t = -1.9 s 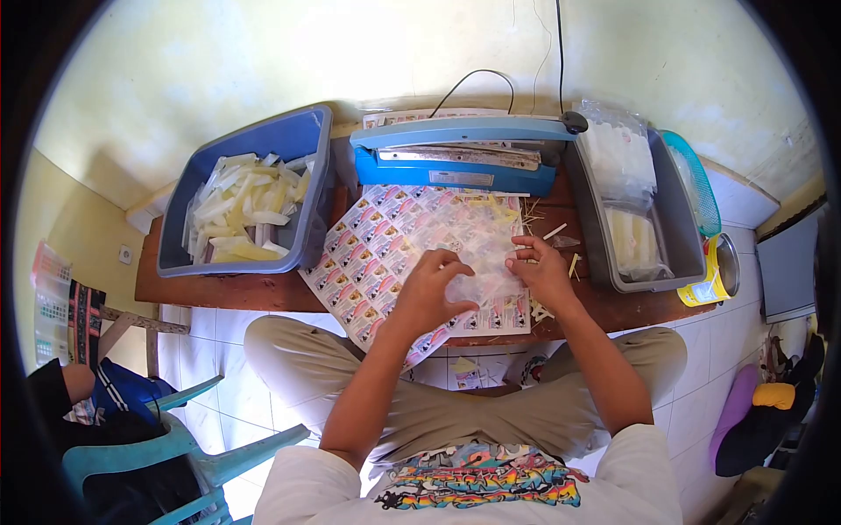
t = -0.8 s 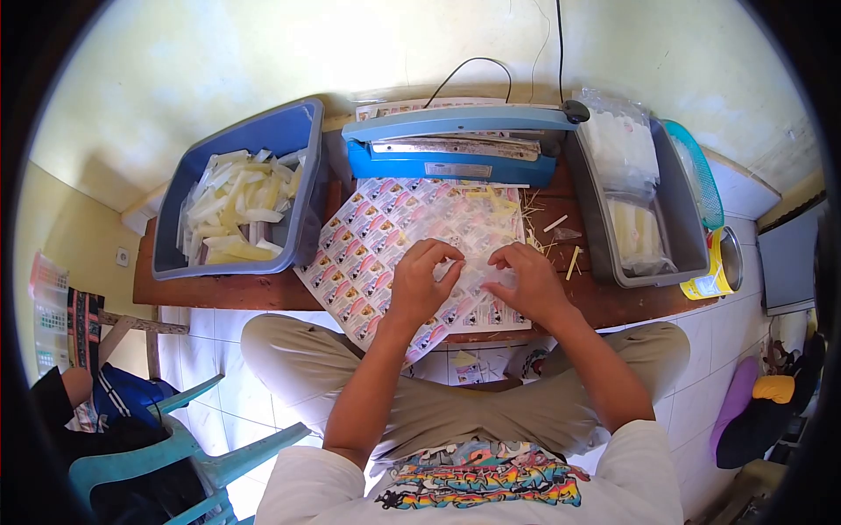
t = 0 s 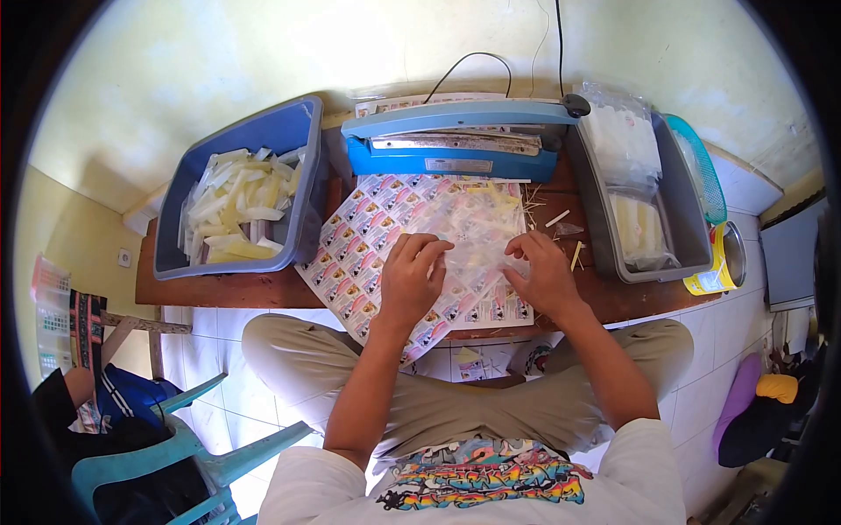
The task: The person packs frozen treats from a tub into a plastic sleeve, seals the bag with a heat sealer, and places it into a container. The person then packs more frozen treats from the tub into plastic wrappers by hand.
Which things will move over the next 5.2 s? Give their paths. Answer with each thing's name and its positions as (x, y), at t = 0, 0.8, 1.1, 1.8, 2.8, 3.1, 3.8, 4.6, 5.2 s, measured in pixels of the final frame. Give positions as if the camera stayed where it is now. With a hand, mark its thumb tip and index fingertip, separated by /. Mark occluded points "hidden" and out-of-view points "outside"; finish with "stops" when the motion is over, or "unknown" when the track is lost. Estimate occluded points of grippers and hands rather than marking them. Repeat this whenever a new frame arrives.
clear plastic sleeve bag: (476, 247) (447, 254) (447, 254) (447, 254) (447, 254) (447, 254) (447, 254) (481, 246) (474, 242)
pale yellow frozen treat stick: hidden hidden hidden hidden (255, 177) (245, 161) (444, 217) (506, 280) (482, 257)
left hand: (437, 260)/(448, 248) (446, 263)/(441, 243) (365, 207)/(357, 194) (256, 186)/(258, 177) (251, 176)/(245, 172) (230, 164)/(233, 158) (419, 225)/(419, 199) (463, 265)/(462, 259) (466, 269)/(469, 263)
right hand: (516, 263)/(514, 253) (493, 275)/(500, 250) (446, 222)/(447, 200) (287, 157)/(274, 159) (261, 188)/(265, 174) (244, 172)/(240, 158) (434, 228)/(434, 204) (504, 290)/(507, 269) (485, 277)/(495, 253)

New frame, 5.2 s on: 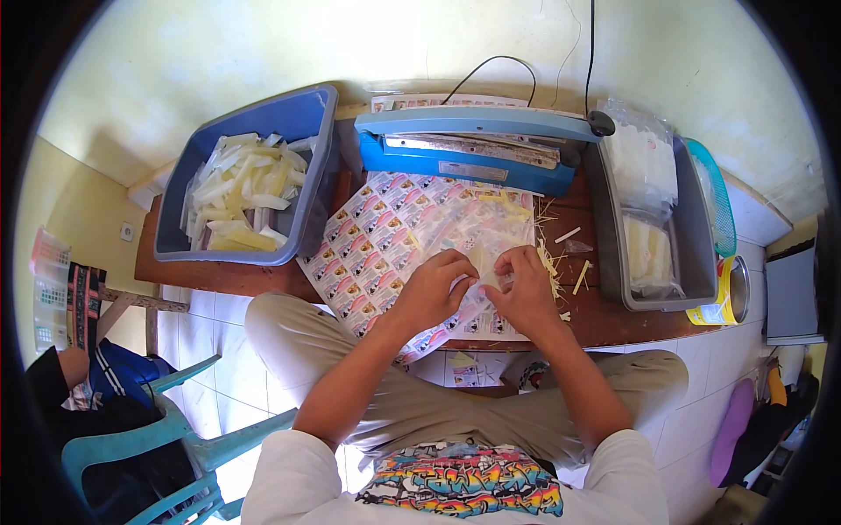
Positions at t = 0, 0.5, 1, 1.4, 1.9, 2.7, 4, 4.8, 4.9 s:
clear plastic sleeve bag: (481, 252) (481, 250) (481, 248) (480, 248) (453, 256) stops
pale yellow frozen treat stick: (488, 269) (481, 260) (475, 241) (479, 233) stops
yellow frozen treat stick: (314, 220) (314, 220) (314, 220) (314, 220) (314, 220) (314, 220) (266, 199) (260, 170) (259, 172)
left hand: (471, 280)/(474, 274) (468, 282)/(473, 277) (467, 279)/(468, 275) (467, 275)/(476, 255) (401, 223)/(400, 205) (255, 184)/(262, 169) (246, 199)/(257, 187) (252, 196)/(258, 185) (254, 193)/(254, 180)
right hand: (489, 289)/(502, 267) (495, 290)/(493, 246) (491, 279)/(486, 247) (491, 287)/(490, 237) (448, 279)/(443, 221) (283, 177)/(279, 157) (268, 205)/(269, 193) (261, 176)/(260, 161) (255, 174)/(254, 159)

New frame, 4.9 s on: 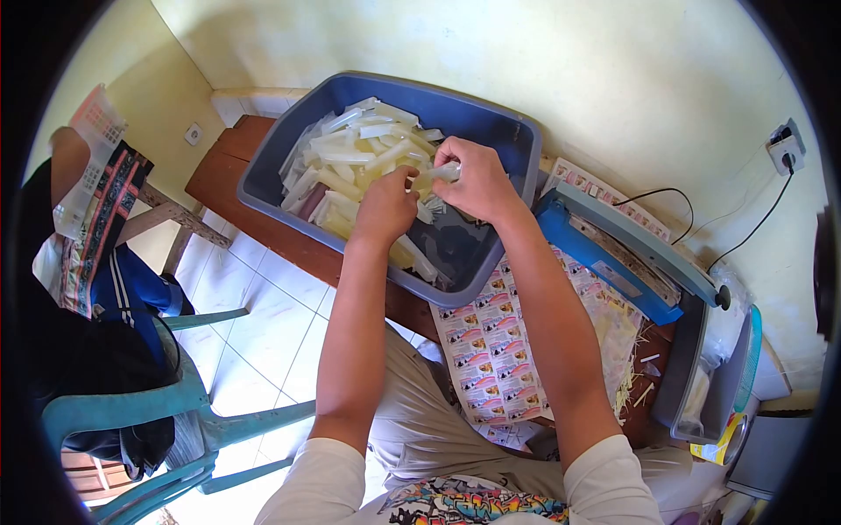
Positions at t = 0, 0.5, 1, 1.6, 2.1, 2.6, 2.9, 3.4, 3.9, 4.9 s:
clear plastic sleeve bag: (574, 347) (574, 347) (574, 347) (599, 356) (602, 350) (590, 345) (589, 343) (587, 343) (591, 344) (581, 349)
yellow frozen treat stick: (435, 176) (520, 221) (618, 356) (624, 412) (610, 382) (603, 373) (605, 355) (607, 339) (616, 340) hidden
left hand: (411, 193)/(414, 176) (490, 213)/(493, 180) (592, 353)/(611, 319) (587, 377)/(590, 371) (595, 380)/(595, 373) (584, 358)/(593, 346) (583, 357)/(596, 338) (578, 359)/(596, 337) (576, 345)/(601, 336) (388, 178)/(406, 153)
right hand: (436, 180)/(442, 162) (521, 234)/(539, 218) (616, 365)/(631, 352) (623, 418)/(634, 408) (606, 382)/(619, 376) (591, 391)/(610, 367) (600, 385)/(622, 358) (604, 372)/(616, 352) (611, 376)/(626, 353) (453, 181)/(448, 150)

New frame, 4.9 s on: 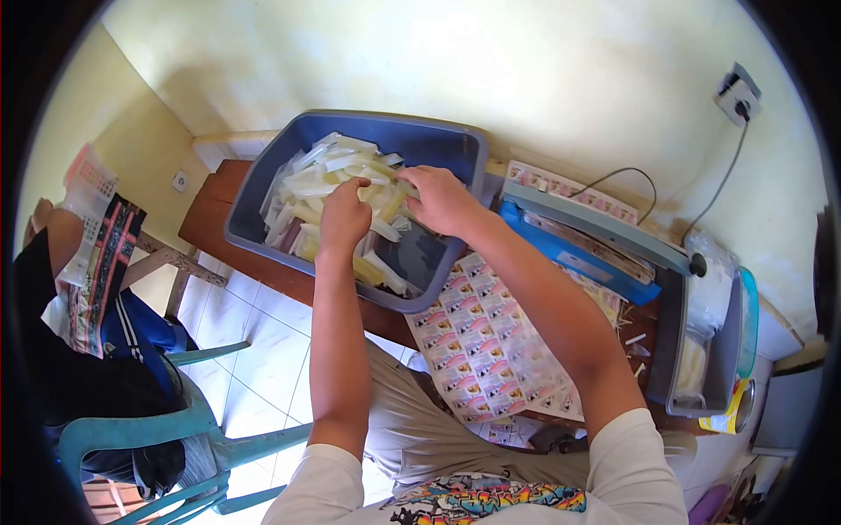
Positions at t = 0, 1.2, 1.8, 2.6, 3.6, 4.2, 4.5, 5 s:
clear plastic sleeve bag: (559, 348) (559, 348) (559, 348) (559, 348) (575, 334) (567, 328) stops
cream frozen treat stick: hidden (375, 198) (435, 198) (606, 370) (569, 363) (578, 344) (584, 327) (597, 337)
left hand: (351, 206)/(364, 181) (351, 215)/(357, 190) (422, 208)/(425, 188) (577, 366)/(591, 331) (559, 364)/(560, 349) (553, 364)/(559, 350) (551, 366)/(556, 357) (572, 360)/(575, 343)
right hand: (406, 200)/(397, 173) (386, 196)/(382, 181) (439, 209)/(435, 185) (605, 377)/(616, 373) (559, 380)/(566, 359) (566, 365)/(583, 345) (573, 359)/(587, 339) (582, 369)/(597, 342)

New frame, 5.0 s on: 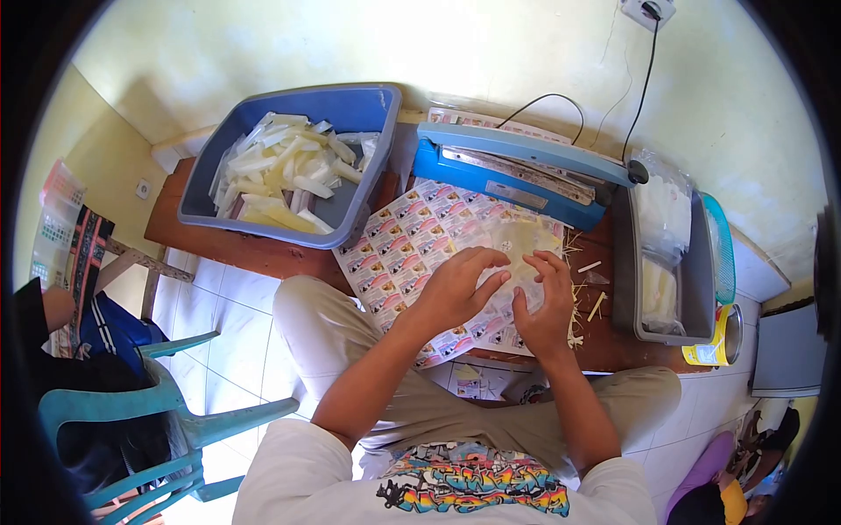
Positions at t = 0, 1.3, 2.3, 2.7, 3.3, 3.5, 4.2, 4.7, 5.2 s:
white frozen treat stick: hidden (305, 216) (347, 167) (496, 247) (540, 307) (540, 285) (516, 273) (523, 250) hidden
left hand: (504, 278)/(504, 261) (275, 201)/(288, 193) (325, 165)/(327, 149) (463, 250)/(474, 213) (519, 285)/(518, 278) (520, 291)/(521, 283) (507, 281)/(509, 274) (508, 288)/(509, 275) (512, 277)/(516, 262)
right hand: (521, 290)/(528, 256) (323, 232)/(326, 220) (344, 175)/(339, 151) (492, 254)/(495, 231) (537, 314)/(540, 298) (540, 282)/(547, 271) (519, 295)/(522, 259) (526, 280)/(539, 241) (519, 283)/(527, 242)

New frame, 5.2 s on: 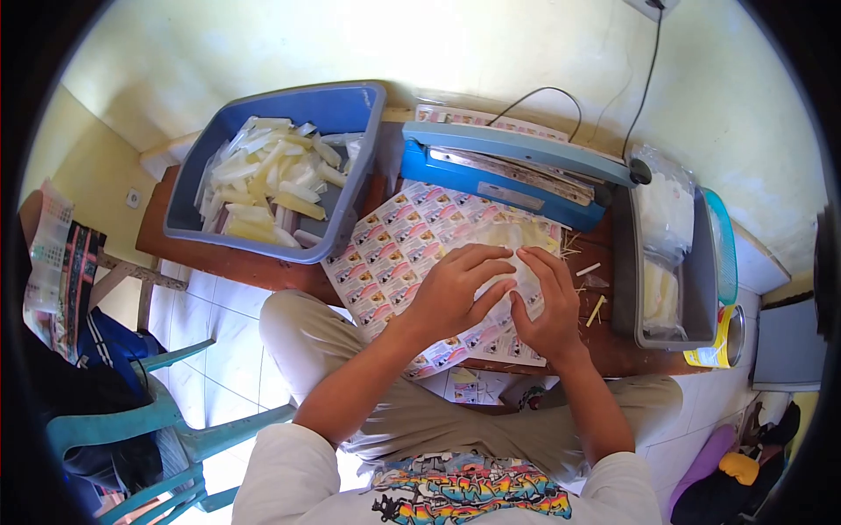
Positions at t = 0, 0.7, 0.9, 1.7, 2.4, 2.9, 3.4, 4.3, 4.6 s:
white frozen treat stick: hidden hidden hidden (262, 190) (261, 155) (340, 157) (532, 279) (506, 277) (497, 282)
left hand: (506, 289)/(510, 273) (250, 180)/(256, 168) (248, 189)/(255, 176) (250, 198)/(252, 185) (266, 170)/(259, 159) (344, 161)/(347, 152) (493, 307)/(501, 264) (479, 267)/(491, 253) (476, 281)/(492, 266)
right hand: (513, 295)/(521, 252) (279, 179)/(276, 152) (281, 188)/(282, 168) (268, 189)/(273, 167) (253, 153)/(256, 136) (348, 192)/(356, 160) (537, 297)/(546, 277) (497, 288)/(506, 266) (490, 299)/(497, 277)

